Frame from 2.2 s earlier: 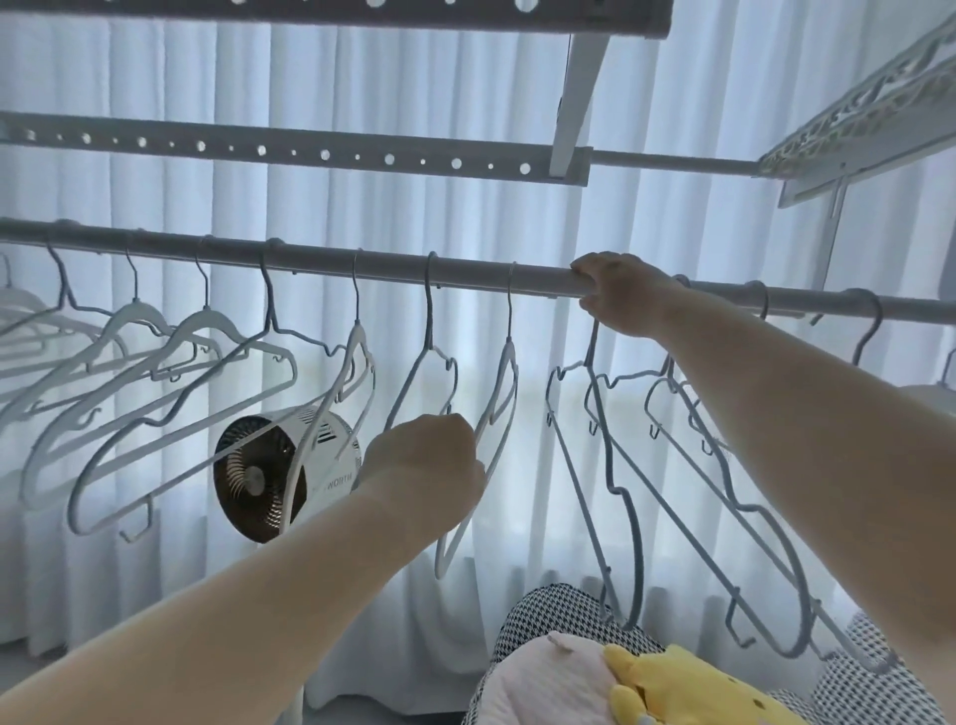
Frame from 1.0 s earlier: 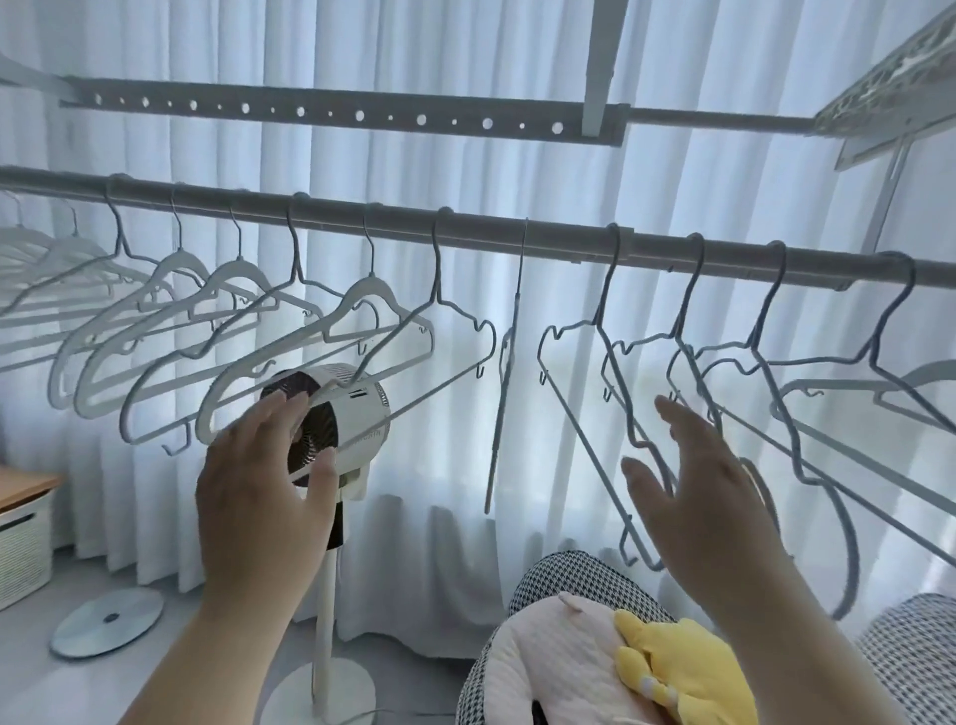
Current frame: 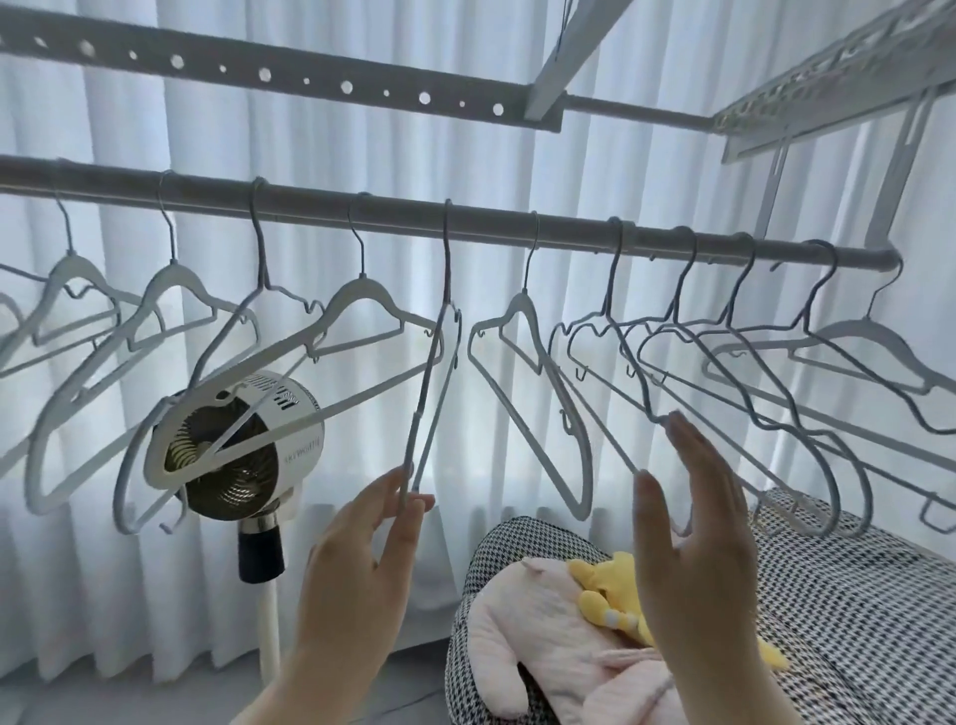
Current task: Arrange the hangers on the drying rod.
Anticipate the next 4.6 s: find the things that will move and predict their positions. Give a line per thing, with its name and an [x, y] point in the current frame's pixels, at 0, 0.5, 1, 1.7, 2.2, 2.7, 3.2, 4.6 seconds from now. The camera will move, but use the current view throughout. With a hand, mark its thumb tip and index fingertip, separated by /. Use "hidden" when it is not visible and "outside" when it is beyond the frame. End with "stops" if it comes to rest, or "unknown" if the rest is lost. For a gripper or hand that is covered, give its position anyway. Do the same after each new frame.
gray wire hanger: [617, 411] [594, 390] [575, 397] [594, 394] [598, 396] [650, 399] [650, 399] [667, 396]
gray wire hanger: [430, 396] [443, 387] [472, 393] [471, 395] [479, 393] [483, 392] [487, 372] [474, 381]
left hand: [431, 481]/[425, 468] [456, 485]/[463, 474] [532, 515]/[511, 464] [557, 487]/[536, 467] [569, 516]/[526, 456] [555, 505]/[544, 458] [553, 510]/[523, 450] [536, 532]/[500, 440]
right hand: [639, 472]/[652, 418] [555, 480]/[575, 416] [543, 465]/[562, 418] [560, 486]/[550, 461] [599, 507]/[583, 477] [717, 236]/[699, 224] [657, 221]/[644, 218] [588, 236]/[592, 230]

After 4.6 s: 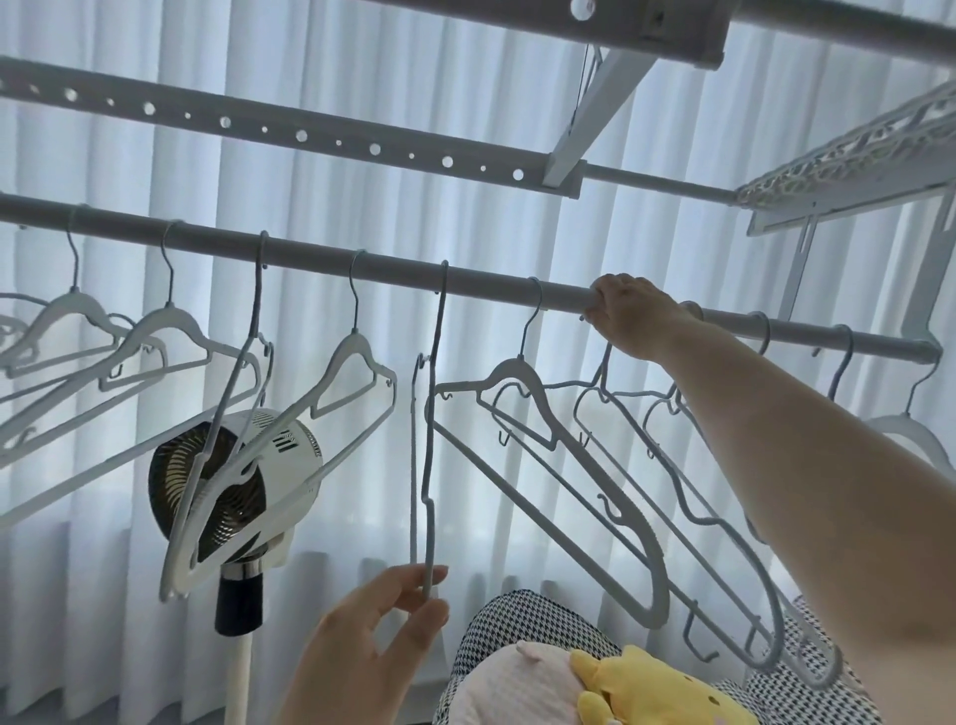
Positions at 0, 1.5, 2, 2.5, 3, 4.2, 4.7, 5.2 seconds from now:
gray wire hanger: [650, 501] [610, 494] stops
white plastic hanger: [545, 478] [492, 471] [461, 473] [461, 473] [461, 473] [533, 480] [519, 472] [531, 477]
gray wire hanger: [424, 463] [397, 452] [364, 469] [405, 451] [404, 460] [392, 466] [379, 470] [385, 481]
left hand: [454, 676]/[446, 537] [351, 648]/[367, 504] outside/[295, 518] [365, 593]/[330, 553] [370, 594]/[354, 556] [326, 607]/[334, 567] [336, 608]/[338, 540] [262, 671]/[282, 579]
right hand: [587, 304]/[593, 297] [509, 281]/[510, 251] [460, 275]/[465, 246] [425, 277]/[420, 261] [423, 288]/[422, 246] [499, 279]/[508, 282] [494, 281]/[508, 283] [496, 280]/[505, 255]

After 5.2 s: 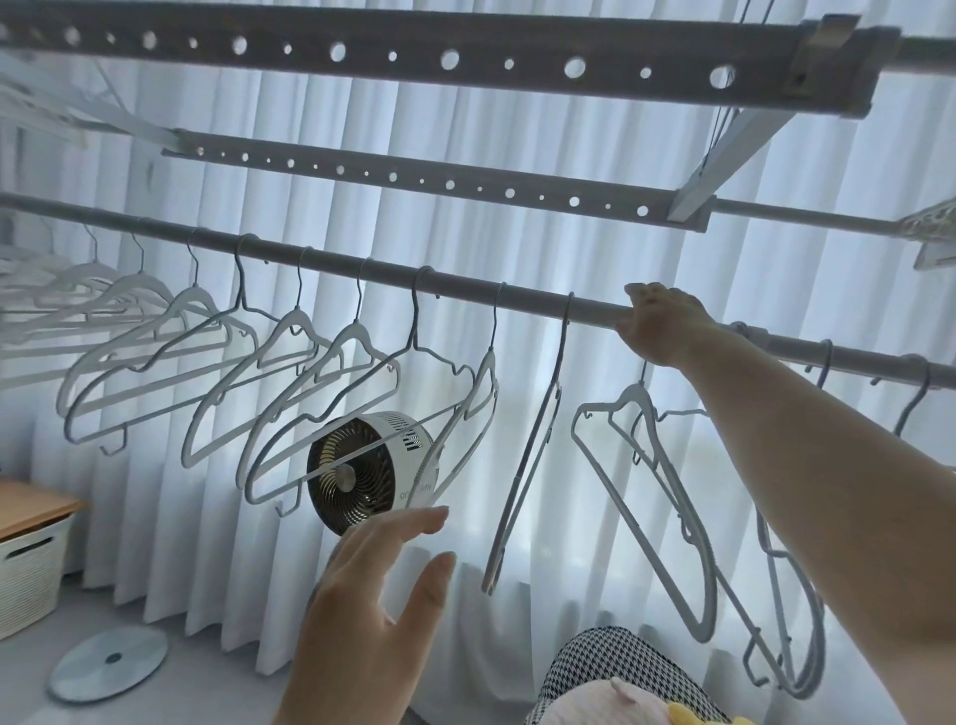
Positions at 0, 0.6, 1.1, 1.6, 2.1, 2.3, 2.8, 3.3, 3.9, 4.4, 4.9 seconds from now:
white plastic hanger: [645, 493] [672, 480] stops
gray wire hanger: [527, 471] [527, 471] [534, 470] [546, 475] [565, 474] stops
white plastic hanger: [463, 433] [463, 433] [404, 416] [377, 411] [395, 416] [378, 416] [378, 416] [390, 423] [395, 414] [411, 418] [420, 431]
left hand: [475, 563]/[479, 513] [426, 516]/[401, 455] [365, 511]/[390, 493] [355, 519]/[373, 456] [387, 534]/[399, 473] [285, 486]/[299, 461] [300, 499]/[304, 464] [337, 512]/[330, 489] [342, 508]/[333, 469] [339, 520]/[335, 503] [342, 512]/[337, 500]
right hand: [622, 313]/[631, 291] [580, 306]/[580, 277] [520, 308]/[532, 283] [467, 332]/[491, 301] [466, 462]/[500, 422] [399, 461]/[426, 416] [337, 511]/[390, 452] [330, 495]/[369, 454] [317, 493]/[356, 448] [363, 521]/[386, 472] [401, 530]/[420, 489]

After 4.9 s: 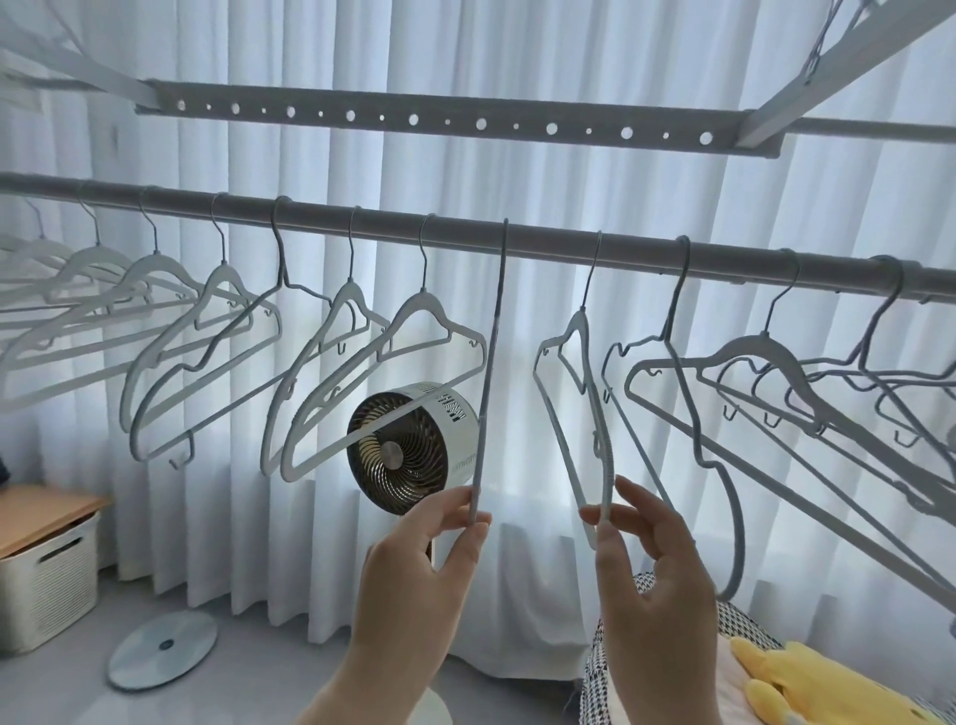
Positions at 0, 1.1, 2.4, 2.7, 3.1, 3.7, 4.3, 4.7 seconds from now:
white plastic hanger: [580, 416] [562, 399] stops
gray wire hanger: [484, 419] [448, 402] stops
white plastic hanger: [388, 381] [388, 381] [382, 385] [379, 382] [365, 391] [362, 376] stops
white plastic hanger: [321, 371] [321, 371] [316, 378] [314, 376] [301, 371] [265, 385] stops
white plastic hanger: [197, 341] [197, 341] [197, 341] [197, 341] [197, 341] [197, 341] [176, 348] [117, 333]
left hand: [489, 514]/[496, 504] [228, 495]/[237, 435] [277, 452]/[265, 427] [272, 454]/[250, 427] [240, 463]/[222, 429] outside/[40, 450] [99, 388]/[127, 369] [58, 396]/[100, 381]
right hand: [612, 541]/[608, 486] [259, 508]/[282, 424] [282, 467]/[308, 426] [276, 469]/[307, 427] [268, 505]/[292, 438] [165, 533]/[138, 466] outside [160, 252]/[157, 236]

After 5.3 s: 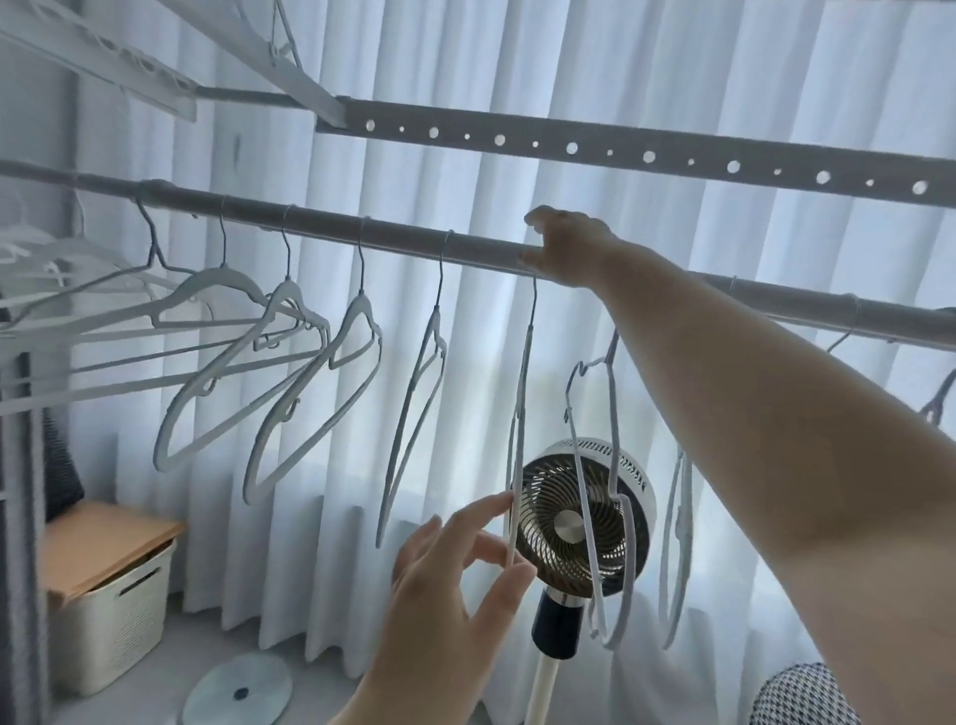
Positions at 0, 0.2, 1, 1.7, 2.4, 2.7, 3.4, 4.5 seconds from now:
white plastic hanger: [518, 433] [516, 430] [501, 424] [505, 426] [482, 440] stops
white plastic hanger: [415, 416] [415, 416] [415, 416] [415, 416] [391, 395] [386, 390] [383, 395] [380, 402]
left hand: [561, 607]/[520, 464] [546, 607]/[511, 465] [486, 561]/[470, 460] [471, 541]/[465, 492] [277, 453]/[261, 408] [263, 454]/[245, 419] [298, 477]/[306, 462] [226, 477]/[199, 418]
right hand: [522, 248]/[528, 214] [507, 260]/[526, 234] [515, 275]/[528, 257] [514, 275]/[526, 258] [441, 248]/[449, 213] [429, 248]/[443, 234] [439, 246]/[442, 244] [424, 237]/[434, 201]

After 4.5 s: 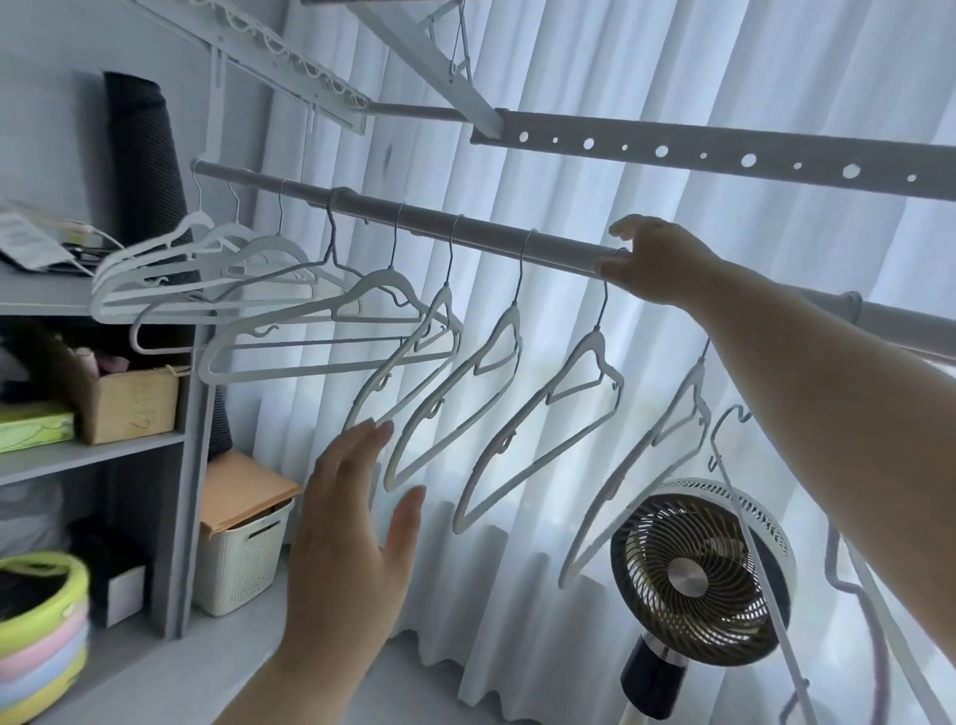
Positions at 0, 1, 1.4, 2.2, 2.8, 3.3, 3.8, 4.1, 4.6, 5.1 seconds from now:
white plastic hanger: [550, 426] [437, 391] stops
white plastic hanger: [463, 396] [420, 366] [403, 360] [335, 332] [335, 332] [335, 332] [335, 332] [335, 332] [373, 354] [378, 347]
white plastic hanger: [411, 363] [411, 363] [411, 363] [390, 355] [389, 357] [392, 366] [392, 364] stops
left hand: [416, 482]/[393, 420] [345, 425]/[381, 421] [345, 425]/[379, 424] [260, 353]/[253, 318] [285, 371]/[290, 357] [301, 376]/[303, 372] [294, 378]/[309, 371] [277, 389]/[280, 353] [391, 453]/[376, 417] [409, 467]/[417, 456]
right hand: [598, 257]/[609, 219] [514, 246]/[525, 232] [511, 248]/[523, 234] [439, 222]/[456, 196] [436, 232]/[449, 222] [439, 234]/[453, 222] [439, 232]/[455, 208] [468, 217]/[491, 191] [509, 238]/[525, 233] [520, 241]/[533, 236]

